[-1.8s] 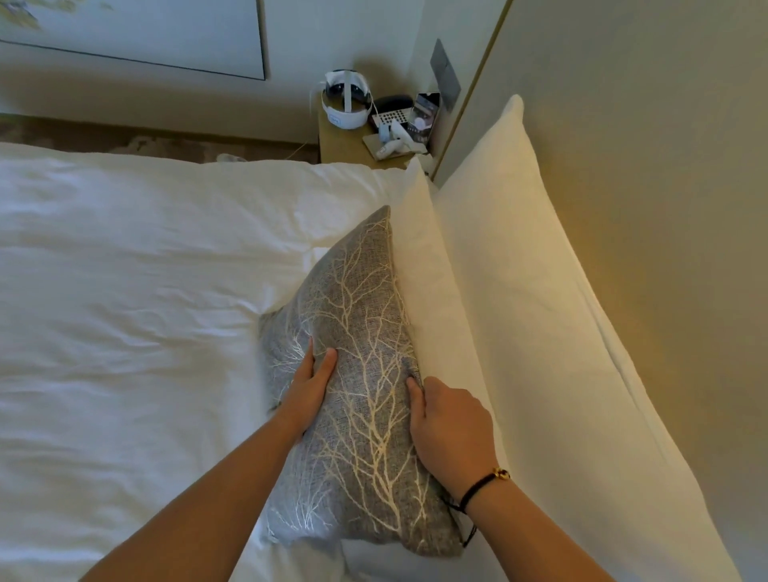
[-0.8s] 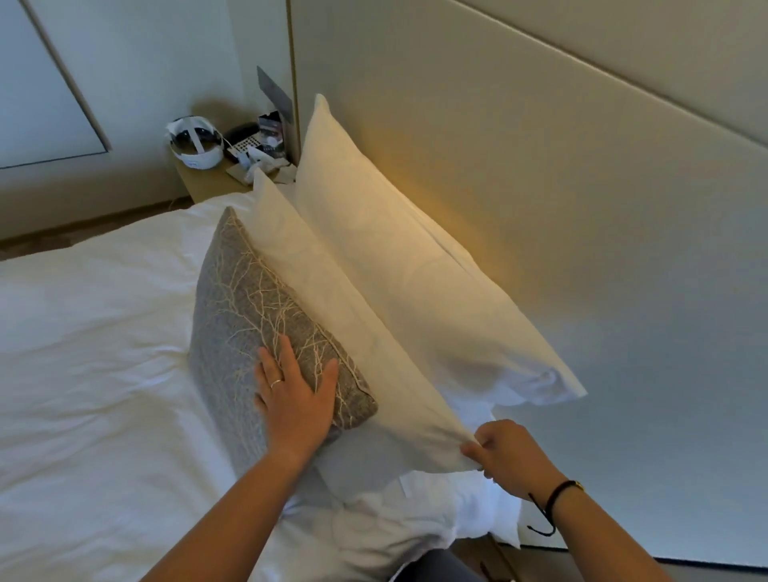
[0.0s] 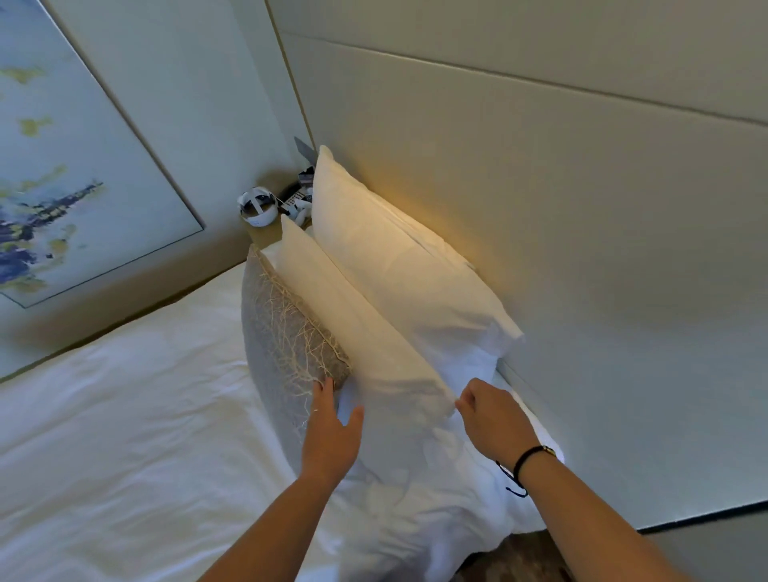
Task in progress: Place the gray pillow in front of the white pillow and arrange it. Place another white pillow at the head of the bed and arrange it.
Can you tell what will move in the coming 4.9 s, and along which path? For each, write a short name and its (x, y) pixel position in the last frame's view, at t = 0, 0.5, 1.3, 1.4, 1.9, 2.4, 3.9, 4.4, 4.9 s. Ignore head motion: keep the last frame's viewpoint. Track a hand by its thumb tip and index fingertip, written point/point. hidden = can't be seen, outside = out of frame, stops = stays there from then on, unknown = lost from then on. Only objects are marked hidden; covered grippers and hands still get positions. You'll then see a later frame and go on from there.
left hand: (359, 405)/(327, 378) (549, 489)/(549, 505) outside unknown
right hand: (465, 399)/(472, 412) outside unknown

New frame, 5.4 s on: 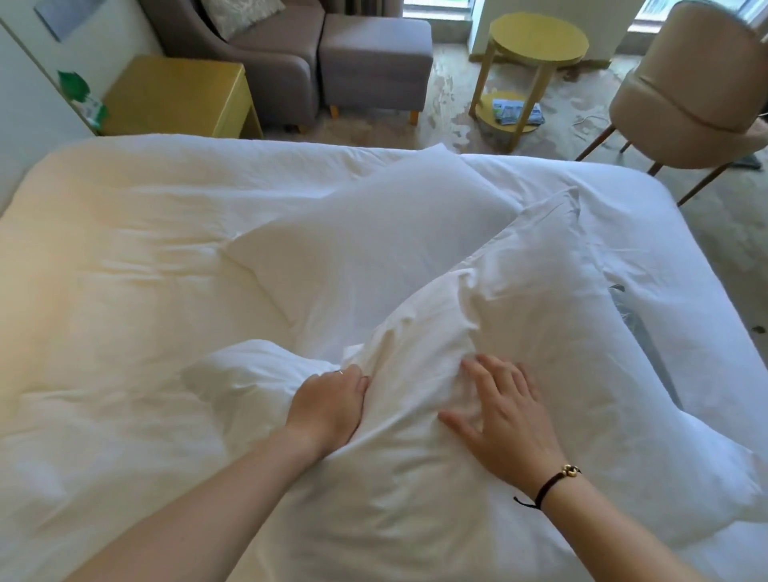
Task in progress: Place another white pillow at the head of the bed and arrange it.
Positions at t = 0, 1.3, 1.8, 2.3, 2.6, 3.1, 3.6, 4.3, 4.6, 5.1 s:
large white pillow: (498, 414) (471, 444) (290, 375) (176, 414) (176, 408) (174, 414) (189, 406) (49, 293) (10, 267) (35, 262)
left hand: (363, 374)/(353, 390) (294, 412)/(259, 449) outside outside outside outside outside outside outside outside
right hand: (445, 409)/(467, 364) (459, 376)/(487, 395) (72, 354)/(169, 376) outside outside outside/(1, 402) outside outside outside outside

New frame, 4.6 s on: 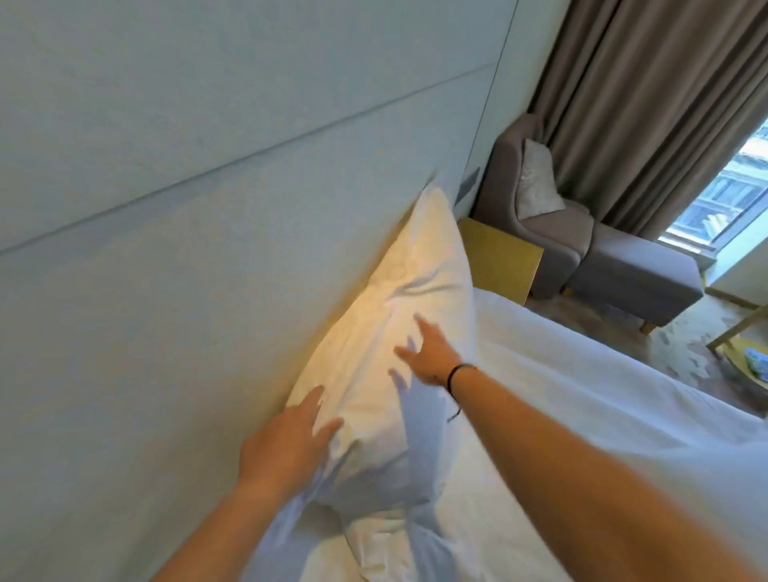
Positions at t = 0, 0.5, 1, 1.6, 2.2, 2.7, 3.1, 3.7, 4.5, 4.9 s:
large white pillow: (384, 366) (391, 365) (379, 381) (362, 366) stops
small white pillow: (714, 504) (714, 504) (714, 504) (714, 504) outside outside outside outside outside outside
left hand: (341, 417)/(325, 388) (306, 398)/(287, 423) (347, 435)/(337, 392) outside/(578, 571) outside outside outside outside outside outside
right hand: (394, 349)/(417, 317) (369, 417)/(397, 384) (423, 510)/(444, 474) outside outside outside outside (619, 577)/(605, 554) outside outside

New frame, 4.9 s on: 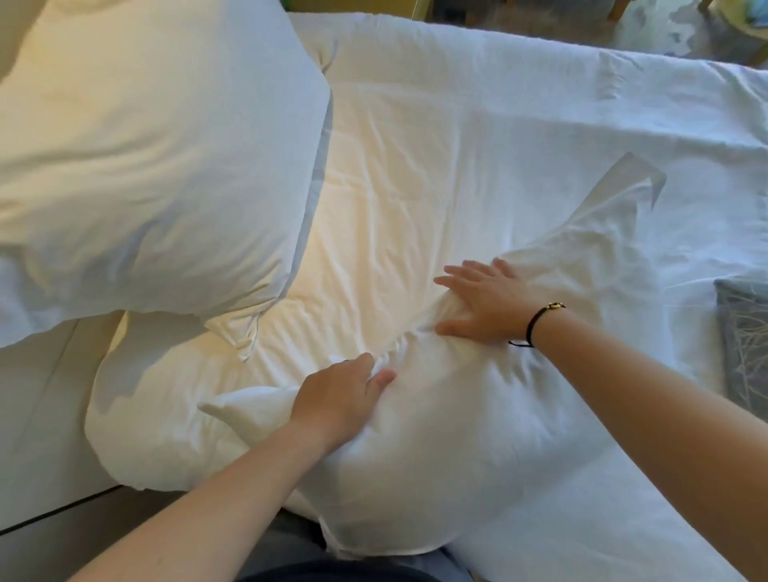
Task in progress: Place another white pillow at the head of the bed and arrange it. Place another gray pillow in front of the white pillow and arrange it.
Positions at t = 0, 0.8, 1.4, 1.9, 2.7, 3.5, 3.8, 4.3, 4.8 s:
small white pillow: (474, 390) (506, 371) (323, 169) (356, 177) (361, 193) (298, 209) stops
gray branch-patterned cushion: (744, 342) (744, 342) (744, 342) (744, 342) (744, 342) (744, 342) (744, 342) outside outside
left hand: (388, 367)/(359, 387) (297, 364)/(253, 397) (190, 257)/(179, 281) (228, 275)/(230, 289) (186, 273)/(176, 299) (569, 406)/(569, 368) (611, 425)/(609, 386) (580, 433)/(576, 410) (637, 379)/(621, 381)
right hand: (436, 327)/(438, 283) (472, 273)/(498, 298) (193, 205)/(234, 155) (201, 234)/(269, 188) (178, 278)/(226, 221) (723, 494)/outside (737, 529)/outside outside (673, 419)/(665, 413)

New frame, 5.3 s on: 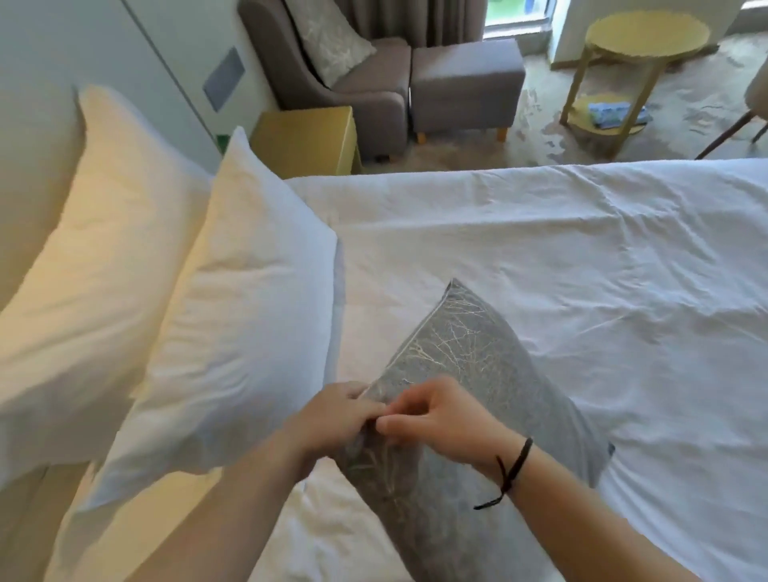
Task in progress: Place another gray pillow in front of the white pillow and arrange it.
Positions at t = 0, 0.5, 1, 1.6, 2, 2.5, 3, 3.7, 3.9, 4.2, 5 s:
large white pillow: (90, 294) (90, 294) (90, 294) (90, 294) (99, 300) (94, 299) (77, 300) (116, 300) (129, 299) (126, 287) (94, 334)
small white pillow: (234, 330) (234, 330) (234, 330) (260, 329) (255, 298) stops
gray branch-patterned cushion: (480, 444) (474, 448) (359, 283) (308, 282) (271, 246) stops
left hand: (385, 417)/(388, 423) (361, 435)/(338, 458) (239, 345)/(256, 356) (78, 405)/(80, 385) outside outside outside outside outside outside outside
right hand: (377, 421)/(380, 420) (431, 403)/(419, 375) (307, 231)/(290, 239) (201, 304)/(235, 331) (61, 383)/(92, 340) (34, 388)/(56, 344) outside (40, 246)/(18, 241) (70, 240)/(43, 250) (64, 243)/(61, 241) outside/(11, 235)

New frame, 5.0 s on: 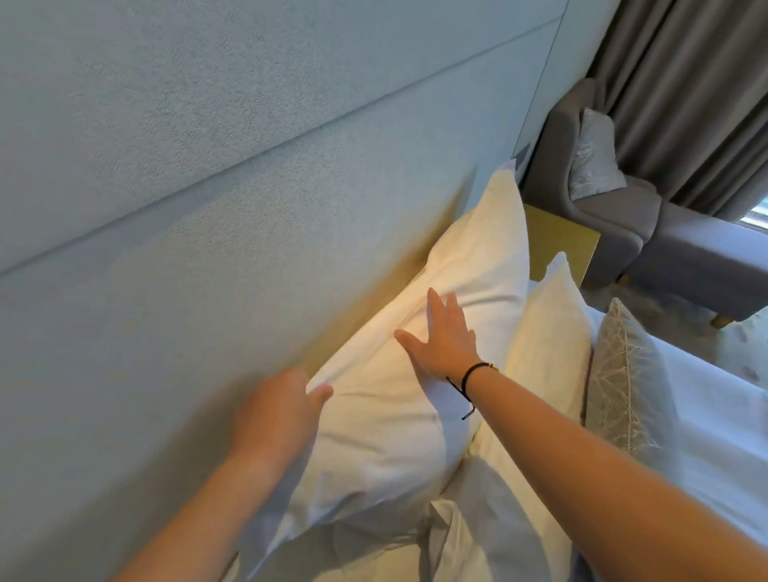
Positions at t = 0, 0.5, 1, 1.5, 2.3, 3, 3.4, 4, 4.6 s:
large white pillow: (402, 390) (422, 367) (430, 329) (438, 312) (437, 295) (435, 328) (415, 359) (407, 381) (405, 397)
left hand: (329, 380)/(299, 402) (400, 321)/(386, 311) (437, 235)/(455, 231) (471, 233)/(471, 225) (488, 176)/(482, 154) (424, 282)/(431, 273) (398, 288)/(403, 284) (299, 469)/(253, 492) (465, 549)/(438, 538)
right hand: (396, 331)/(430, 291) (464, 351)/(497, 334) (467, 340)/(503, 326) (486, 295)/(511, 286) (473, 331)/(496, 311) (475, 348)/(500, 339) (435, 381)/(466, 363) (410, 423)/(444, 399) (474, 490)/(472, 452)

